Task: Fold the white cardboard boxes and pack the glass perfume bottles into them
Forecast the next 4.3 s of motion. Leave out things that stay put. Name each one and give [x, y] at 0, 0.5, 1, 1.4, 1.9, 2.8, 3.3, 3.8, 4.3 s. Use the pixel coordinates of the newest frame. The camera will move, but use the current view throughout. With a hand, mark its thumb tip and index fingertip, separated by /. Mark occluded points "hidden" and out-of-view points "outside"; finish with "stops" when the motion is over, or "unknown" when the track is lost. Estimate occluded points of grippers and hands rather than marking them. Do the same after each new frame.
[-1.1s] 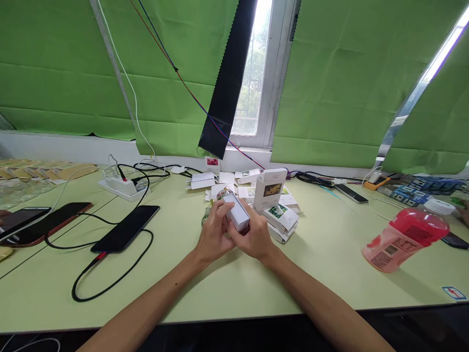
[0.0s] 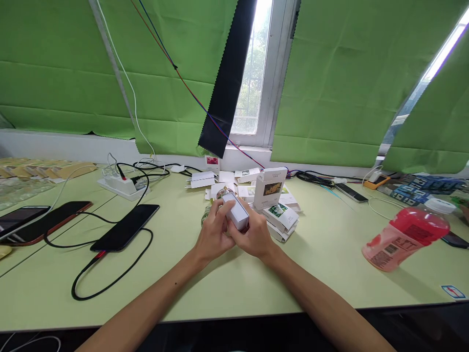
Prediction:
left hand: [232, 224]/[236, 204] [230, 226]/[238, 200] [232, 224]/[237, 200] [245, 224]/[233, 197] stops
right hand: [229, 220]/[230, 197] [230, 222]/[230, 200] [229, 221]/[228, 202] [227, 221]/[228, 199] [226, 223]/[227, 201] [225, 222]/[226, 201] [225, 221]/[225, 203] [225, 220]/[225, 205] [226, 220]/[226, 208]

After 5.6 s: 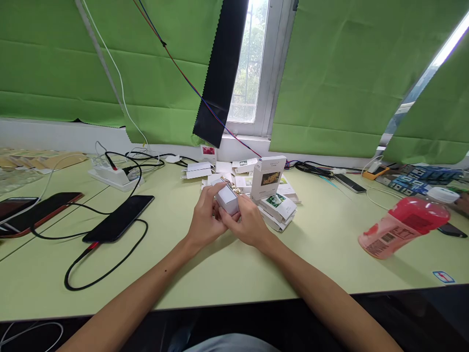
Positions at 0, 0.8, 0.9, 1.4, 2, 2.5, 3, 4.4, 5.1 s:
small white cardboard box: [226, 198] [227, 198] [227, 199] [227, 199] [226, 199] [226, 200] [226, 200] [216, 194] [219, 193]
left hand: [241, 213]/[228, 185] [239, 212]/[228, 185] [239, 212]/[228, 185] [238, 213]/[229, 185] [236, 212]/[227, 185] [237, 213]/[228, 186] [236, 212]/[227, 187] [221, 196]/[211, 177] [224, 195]/[212, 178]
right hand: [220, 210]/[221, 200] [221, 210]/[222, 203] [221, 210]/[222, 203] [221, 210]/[222, 200] [220, 211]/[223, 200] [222, 211]/[221, 200] [223, 212]/[220, 200] [221, 209]/[222, 185] [223, 207]/[227, 181]

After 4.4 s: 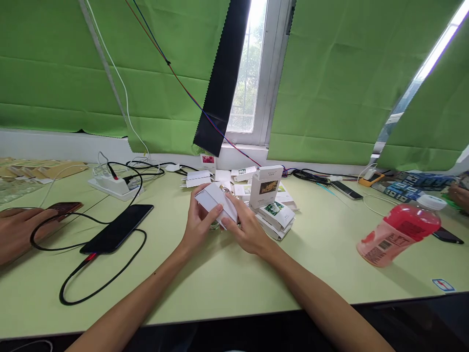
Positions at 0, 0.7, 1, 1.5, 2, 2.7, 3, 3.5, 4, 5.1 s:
left hand: [221, 205]/[211, 187] [224, 205]/[213, 188] [222, 203]/[212, 188] [222, 206]/[208, 192] [224, 208]/[211, 191] [226, 210]/[214, 192] [226, 210]/[214, 192] [227, 211]/[217, 194] stops
right hand: [222, 218]/[223, 194] [223, 215]/[227, 190] [223, 214]/[228, 189] [223, 214]/[230, 188] [221, 221]/[227, 189] [220, 226]/[225, 190] [219, 228]/[225, 190] [220, 229]/[225, 190] stops

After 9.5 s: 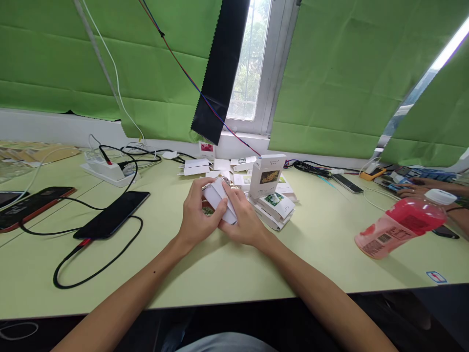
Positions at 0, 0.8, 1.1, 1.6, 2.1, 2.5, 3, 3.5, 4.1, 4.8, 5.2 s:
small white cardboard box: [219, 199] [220, 199] [220, 200] [221, 201] [211, 194] [197, 186] [199, 186] [205, 189] stops
left hand: [225, 199]/[217, 182] [224, 199]/[216, 182] [226, 199]/[218, 181] [227, 201]/[219, 178] [213, 189]/[205, 173] [192, 175]/[193, 171] [194, 174]/[197, 174] [202, 177]/[206, 174] [202, 176]/[206, 174] [205, 178]/[203, 174] [203, 176]/[202, 174]
right hand: [217, 220]/[221, 180] [217, 220]/[221, 181] [218, 219]/[220, 181] [221, 221]/[222, 181] [212, 221]/[221, 180] [225, 206]/[219, 184] [226, 204]/[219, 189] [224, 205]/[218, 189] [226, 206]/[219, 187] [235, 205]/[223, 184] [235, 202]/[222, 189]

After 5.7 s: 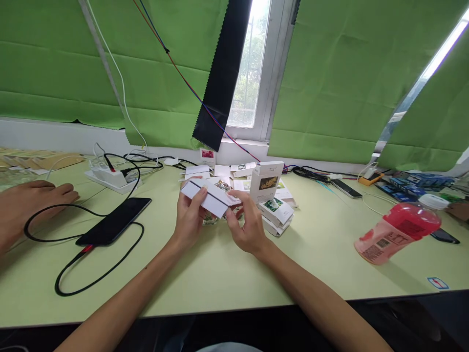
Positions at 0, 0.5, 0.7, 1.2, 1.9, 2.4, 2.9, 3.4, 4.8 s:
small white cardboard box: [210, 197] [216, 197] [218, 200] [220, 201] [217, 200] [217, 201] [218, 202] [218, 202] [224, 205]
left hand: [208, 187]/[202, 181] [214, 192]/[204, 181] [222, 198]/[208, 183] [220, 199]/[205, 183] [217, 198]/[204, 182] [220, 199]/[207, 183] [222, 198]/[209, 182] [222, 198]/[210, 183] [235, 214]/[228, 192]
right hand: [229, 211]/[228, 194] [222, 214]/[233, 186] [223, 213]/[236, 185] [221, 214]/[239, 184] [220, 214]/[227, 193] [216, 218]/[222, 192] [215, 218]/[220, 191] [215, 218]/[220, 192] [221, 225]/[215, 204]

